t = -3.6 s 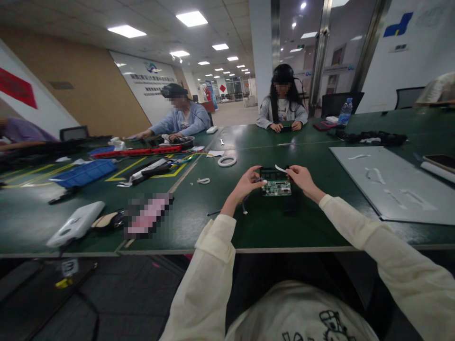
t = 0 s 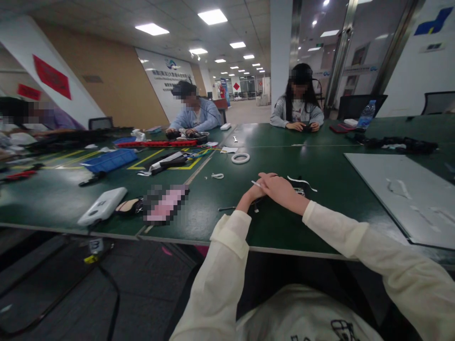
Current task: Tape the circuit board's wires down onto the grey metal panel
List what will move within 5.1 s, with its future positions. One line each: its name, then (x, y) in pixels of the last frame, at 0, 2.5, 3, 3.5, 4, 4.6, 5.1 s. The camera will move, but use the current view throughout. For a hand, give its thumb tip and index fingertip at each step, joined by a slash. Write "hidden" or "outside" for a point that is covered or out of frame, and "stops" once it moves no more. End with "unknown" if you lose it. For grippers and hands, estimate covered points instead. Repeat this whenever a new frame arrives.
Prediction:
green circuit board in black bracket: (299, 191) hidden (290, 191) (288, 188) (287, 185) (285, 165) (291, 176)
grey metal panel: (412, 196) (412, 196) (412, 196) (431, 197) (405, 191) (335, 191) (311, 194)
white tape strip: (302, 182) (302, 182) (302, 182) (302, 182) (303, 174) (306, 144) (301, 164)
white tape strip: (257, 184) hidden (264, 185) (264, 183) (263, 180) (260, 167) (269, 172)
white tape strip: (398, 188) (243, 189) (249, 195) (249, 194) (249, 193) (250, 187) (255, 187)
right hand: (255, 188)/(253, 182) (253, 194)/(246, 186) (317, 159)/(321, 148) (350, 173)/(355, 172) (329, 181)/(330, 174) (303, 220)/(289, 202) (298, 243)/(278, 222)

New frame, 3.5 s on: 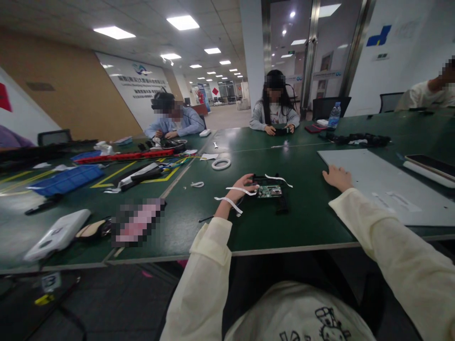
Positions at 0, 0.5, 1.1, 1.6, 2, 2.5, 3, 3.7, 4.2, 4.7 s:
green circuit board in black bracket: (269, 191) (268, 188) (263, 169) (271, 179) (274, 186) (275, 188) stops
grey metal panel: (384, 186) (362, 183) (302, 191) (284, 195) (284, 195) (285, 195) (284, 196) (284, 197) (279, 198) (279, 198)
white tape strip: (279, 179) (278, 177) (276, 150) (277, 168) (281, 177) (282, 177) (283, 178) (281, 179) stops
white tape strip: (241, 189) (239, 187) (230, 176) (243, 180) (247, 185) (250, 187) (253, 192) (252, 195) stops
white tape strip: (229, 202) (229, 201) (226, 195) (233, 195) (238, 197) (239, 198) (239, 200) (238, 202) stops
left hand: (259, 187)/(255, 175) (258, 184)/(253, 171) (252, 167)/(246, 154) (261, 176)/(256, 166) (264, 183)/(260, 174) (263, 184)/(259, 173) (270, 195)/(268, 179) (269, 198)/(268, 181) stops
right hand: (324, 171)/(329, 170) (306, 180)/(307, 173) (283, 221)/(269, 205) (278, 244)/(259, 226) stops

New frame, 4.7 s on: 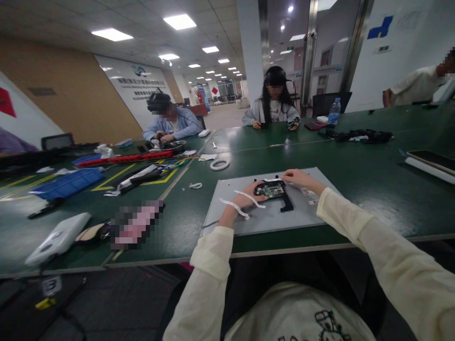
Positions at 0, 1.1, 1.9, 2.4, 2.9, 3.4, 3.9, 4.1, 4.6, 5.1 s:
white tape strip: (277, 179) (273, 172) (274, 169) (276, 177) (276, 177) (277, 176) (278, 176) (278, 176) (280, 179) (280, 180)
white tape strip: (250, 197) (250, 172) (254, 173) (257, 179) (259, 181) (260, 182) stops
white tape strip: (235, 206) (245, 188) (251, 189) (252, 194) stops
left hand: (267, 199)/(265, 183) (268, 163)/(268, 165) (263, 162)/(266, 161) (266, 168)/(268, 166) (266, 169)/(268, 166) (267, 173)/(270, 169) (269, 180)/(272, 172) (269, 180)/(271, 172) (270, 181)/(274, 175) (268, 181)/(274, 179)

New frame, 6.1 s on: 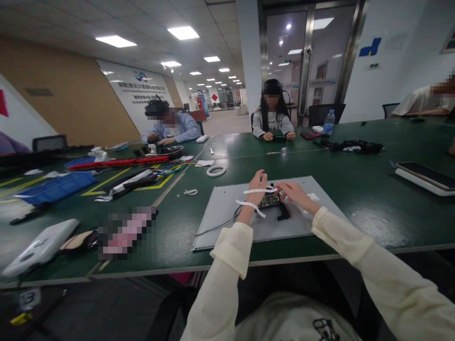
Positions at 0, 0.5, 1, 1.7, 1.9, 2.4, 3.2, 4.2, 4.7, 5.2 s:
white tape strip: (259, 190) (260, 191) (274, 183) (279, 183) (279, 181) (281, 180) (281, 181) stops
left hand: (266, 175)/(265, 171) (261, 177)/(262, 170) (258, 169)/(271, 181) (277, 184)/(276, 195) (274, 184)/(277, 191) (274, 184)/(278, 190) (274, 182)/(278, 187) (276, 182)/(278, 185) (280, 188)/(280, 193) (278, 187)/(277, 192)
right hand: (278, 183)/(276, 191) (274, 185)/(276, 193) (284, 176)/(290, 185) (286, 178)/(290, 185) (287, 177)/(290, 183) (293, 168)/(283, 175) (288, 176)/(285, 172) (289, 179)/(290, 171) (291, 173)/(289, 165) (290, 173)/(287, 193)

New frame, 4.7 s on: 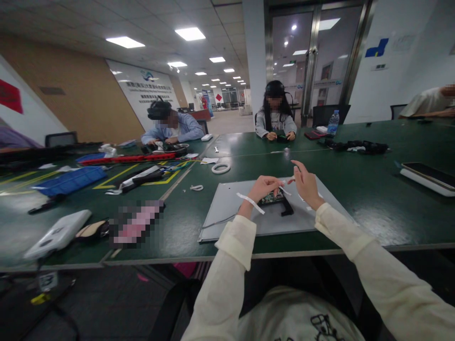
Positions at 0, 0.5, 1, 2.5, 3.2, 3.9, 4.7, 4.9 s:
white tape strip: (287, 180) (285, 180) (280, 184) (278, 180) (276, 178) (277, 177) (281, 179) (281, 179)
left hand: (284, 184)/(284, 189) (281, 183)/(281, 188) (285, 187)/(281, 196) (266, 168)/(279, 184) (268, 168)/(279, 182) (272, 174)/(268, 168) (278, 178)/(278, 187) (277, 177)/(278, 186)
right hand: (295, 169)/(293, 162) (293, 169)/(291, 189) (283, 183)/(291, 195) (291, 171)/(283, 177) (286, 176)/(286, 185) (285, 178)/(282, 182) (287, 175)/(292, 185) (286, 176)/(291, 185)

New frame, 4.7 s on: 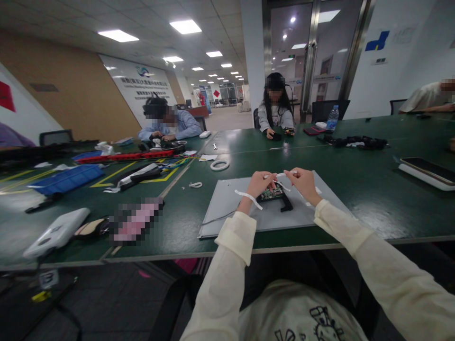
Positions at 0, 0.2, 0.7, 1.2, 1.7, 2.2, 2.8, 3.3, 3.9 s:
white tape strip: (280, 174) (280, 174) (284, 190) (286, 196) (287, 199) stops
white tape strip: (250, 197) (250, 197) (254, 216) (255, 219) (260, 220) (247, 224) (244, 225) (266, 205) (272, 213)
left hand: (277, 174)/(277, 183) (276, 173)/(276, 182) (279, 188)/(274, 197) (282, 196)/(276, 205) (280, 201)/(273, 204) (269, 201)/(266, 209) (258, 182)/(257, 198) (242, 187)/(255, 203) (255, 203)/(267, 208)
right hand: (286, 171)/(290, 181) (285, 171)/(290, 181) (290, 184)/(300, 193) (292, 191)/(301, 198) (291, 196)/(300, 197) (294, 189)/(297, 193) (254, 219)/(258, 230) (277, 202)/(280, 217) (270, 212)/(275, 224)

